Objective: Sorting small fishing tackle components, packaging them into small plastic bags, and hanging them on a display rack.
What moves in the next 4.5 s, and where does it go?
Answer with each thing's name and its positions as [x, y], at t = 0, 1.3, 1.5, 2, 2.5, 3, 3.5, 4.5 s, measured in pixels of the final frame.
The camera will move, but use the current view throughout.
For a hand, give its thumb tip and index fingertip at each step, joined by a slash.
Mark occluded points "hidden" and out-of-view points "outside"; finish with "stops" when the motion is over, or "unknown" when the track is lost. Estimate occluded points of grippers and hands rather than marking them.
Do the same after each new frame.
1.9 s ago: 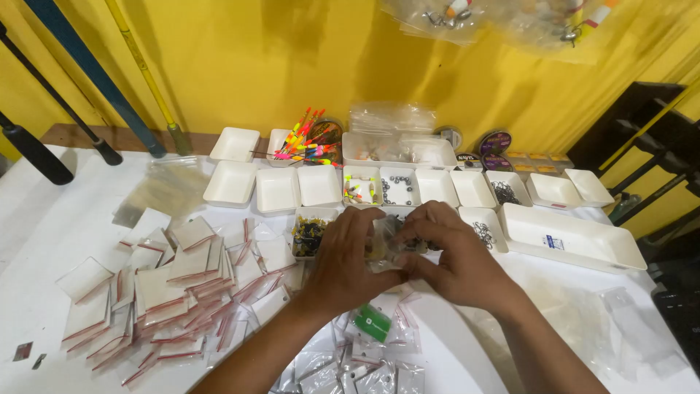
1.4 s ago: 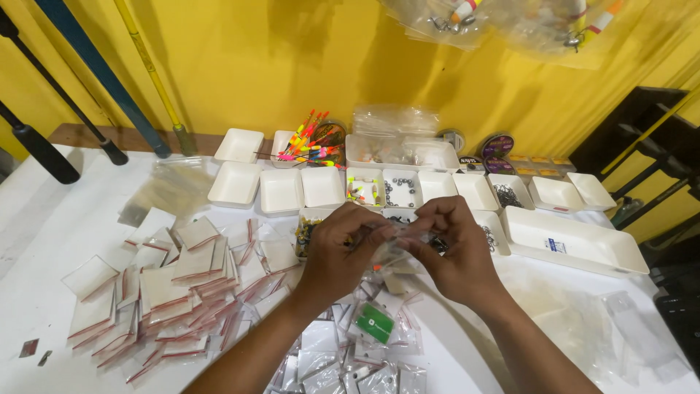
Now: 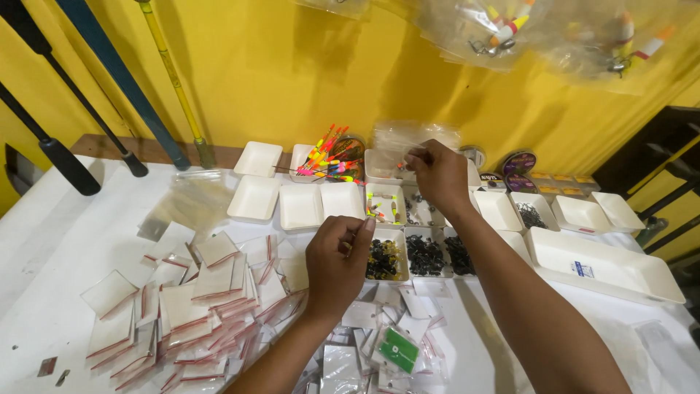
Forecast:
clear zip bag for yellow float and tackle: hidden hidden hidden [526, 345] [515, 350] [444, 285] [417, 258] [411, 267]
left hand: [369, 220]/[369, 231] [394, 236]/[388, 246] [446, 291]/[441, 284] [549, 390]/[546, 317] [475, 351]/[477, 354] [429, 284]/[438, 277] [412, 281]/[420, 231] [443, 306]/[407, 233]
right hand: [407, 159]/[411, 155] [434, 193]/[439, 174] [456, 214]/[457, 200] [522, 217]/[519, 199] [515, 223]/[510, 213] [482, 242]/[473, 229] [440, 260]/[435, 249] [458, 254]/[449, 236]

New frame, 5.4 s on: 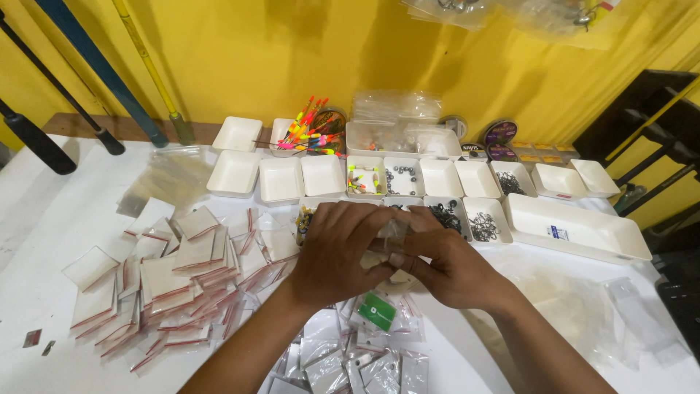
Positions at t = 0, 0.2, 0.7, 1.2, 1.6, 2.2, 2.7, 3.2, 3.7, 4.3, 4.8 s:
clear zip bag for yellow float and tackle: [387, 241] [386, 242] [335, 216] [353, 228] [357, 228] [357, 225] [353, 221] [351, 216] [348, 220] [350, 217] [365, 222]
small yellow and white float: hidden hidden hidden hidden hidden hidden hidden hidden hidden [367, 172] [372, 211]
left hand: [392, 261]/[396, 210] [391, 260]/[394, 212] [354, 220]/[333, 184] [365, 235]/[347, 199] [364, 238]/[350, 200] [369, 237]/[351, 199] [377, 230]/[349, 191] [369, 224]/[340, 190] [364, 227]/[338, 193] [366, 224]/[338, 190] [385, 232]/[358, 193]
right hand: [382, 255]/[377, 264] [389, 261]/[369, 249] [448, 199]/[441, 190] [443, 201]/[441, 191] [422, 182]/[422, 177] [415, 179]/[415, 178] [368, 207]/[362, 200] [374, 186]/[371, 181] [365, 182]/[364, 176] [381, 174]/[378, 170] [380, 210]/[377, 205]

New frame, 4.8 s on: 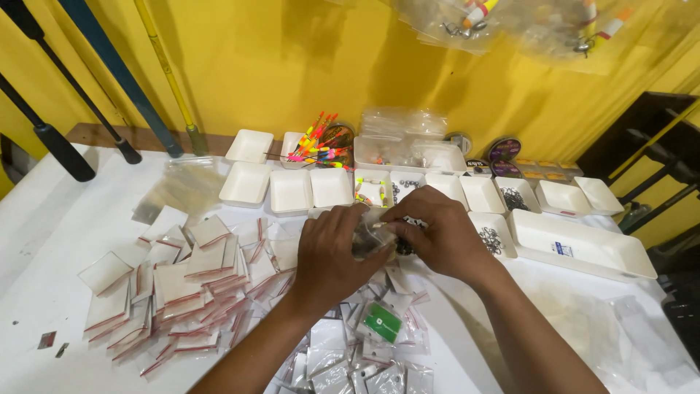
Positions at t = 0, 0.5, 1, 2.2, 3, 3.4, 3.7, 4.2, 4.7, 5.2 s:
clear zip bag for yellow float and tackle: [372, 235] [374, 235] [376, 241] [376, 242] [416, 231] [419, 234] [415, 236] [417, 241] [418, 243] [417, 247]
left hand: [392, 246]/[366, 208] [391, 252]/[370, 213] [391, 258]/[372, 217] [393, 260]/[374, 221] [434, 245]/[410, 196] [431, 250]/[410, 207] [426, 252]/[407, 210] [426, 262]/[411, 219] [426, 264]/[411, 220] [431, 269]/[417, 221]
right hand: [388, 224]/[384, 219] [422, 218]/[417, 209] [500, 239]/[492, 232] [489, 247]/[480, 237] [487, 244]/[483, 237] [495, 246]/[483, 235] [498, 230]/[492, 226] [500, 228]/[494, 229] [498, 239]/[491, 234] [497, 221]/[488, 217]

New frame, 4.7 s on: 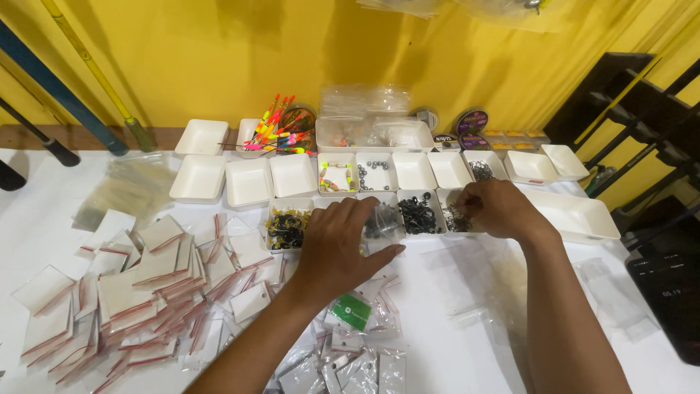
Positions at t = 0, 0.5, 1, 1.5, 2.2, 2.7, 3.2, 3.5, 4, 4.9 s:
clear zip bag for yellow float and tackle: [384, 227] [380, 231] [386, 231] [382, 231] [375, 227] [371, 218] [379, 206] [436, 141] [395, 124] [395, 130]
small yellow and white float: hidden hidden hidden hidden hidden [357, 242] [374, 222] [421, 158] hidden hidden
left hand: [394, 248]/[375, 203] [399, 252]/[381, 204] [404, 252]/[384, 209] [407, 254]/[382, 211] [377, 207]/[367, 205] [352, 192]/[356, 199] [354, 190]/[343, 178] [318, 176]/[320, 179] [323, 178]/[325, 185] [342, 186]/[342, 194]
right hand: [468, 215]/[461, 210] [464, 197]/[456, 193] [416, 214]/[410, 208] [397, 221]/[392, 218] [397, 222]/[400, 207] [383, 224]/[385, 197] [395, 211]/[392, 200] [444, 153]/[451, 149] [408, 135]/[414, 131] [407, 151]/[415, 134]

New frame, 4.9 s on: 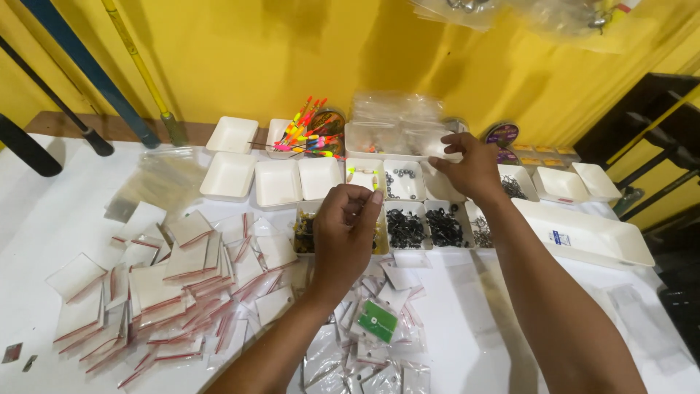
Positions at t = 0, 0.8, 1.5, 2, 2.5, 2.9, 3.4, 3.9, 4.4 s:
clear plastic zip bag: [505, 287] [509, 294] [443, 305] [451, 309] [443, 286] [381, 312] [401, 278] [420, 274] [407, 240]
left hand: [376, 194]/[373, 201] [409, 223]/[402, 221] [425, 245]/[416, 240] [422, 245]/[414, 238] [384, 197]/[381, 198] [387, 196]/[381, 199] [432, 289]/[413, 181] [423, 314]/[436, 210] [406, 262]/[394, 183]
right hand: [434, 160]/[443, 143] [524, 261]/[531, 258] [439, 332]/[463, 278] [480, 294]/[480, 291] [476, 267]/[471, 254] [401, 295]/[405, 290] [412, 244]/[411, 243] [401, 231]/[403, 233] [419, 230]/[421, 207]

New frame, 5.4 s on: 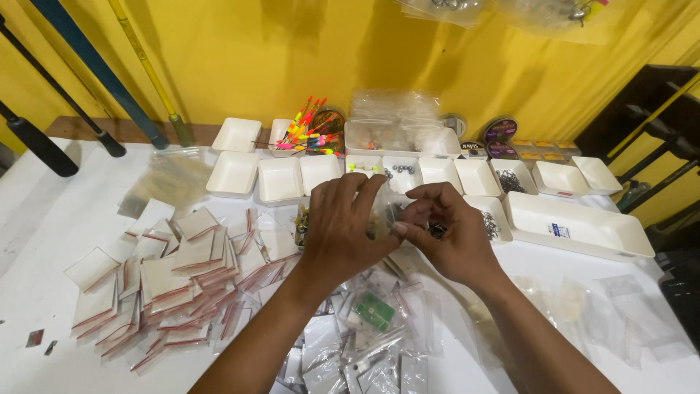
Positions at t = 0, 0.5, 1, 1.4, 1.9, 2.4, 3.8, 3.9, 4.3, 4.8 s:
clear plastic zip bag: [388, 221] [396, 220] [389, 222] [350, 190] [350, 193] [357, 202] [333, 176] [330, 176] [330, 177] [339, 178]
left hand: [399, 230]/[383, 177] [402, 241]/[395, 187] [400, 241]/[395, 193] [369, 199]/[348, 161] [367, 201]/[343, 164] [374, 213]/[354, 174] [358, 189]/[327, 149] [354, 185]/[322, 150] [355, 187]/[323, 150] [359, 196]/[330, 153]
right hand: [399, 228]/[410, 197] [393, 241]/[382, 229] [396, 230]/[381, 226] [439, 194]/[434, 180] [423, 193]/[419, 185] [398, 179]/[395, 175] [413, 172]/[409, 165] [415, 176]/[411, 170] [387, 177]/[384, 171] [376, 179]/[376, 177]

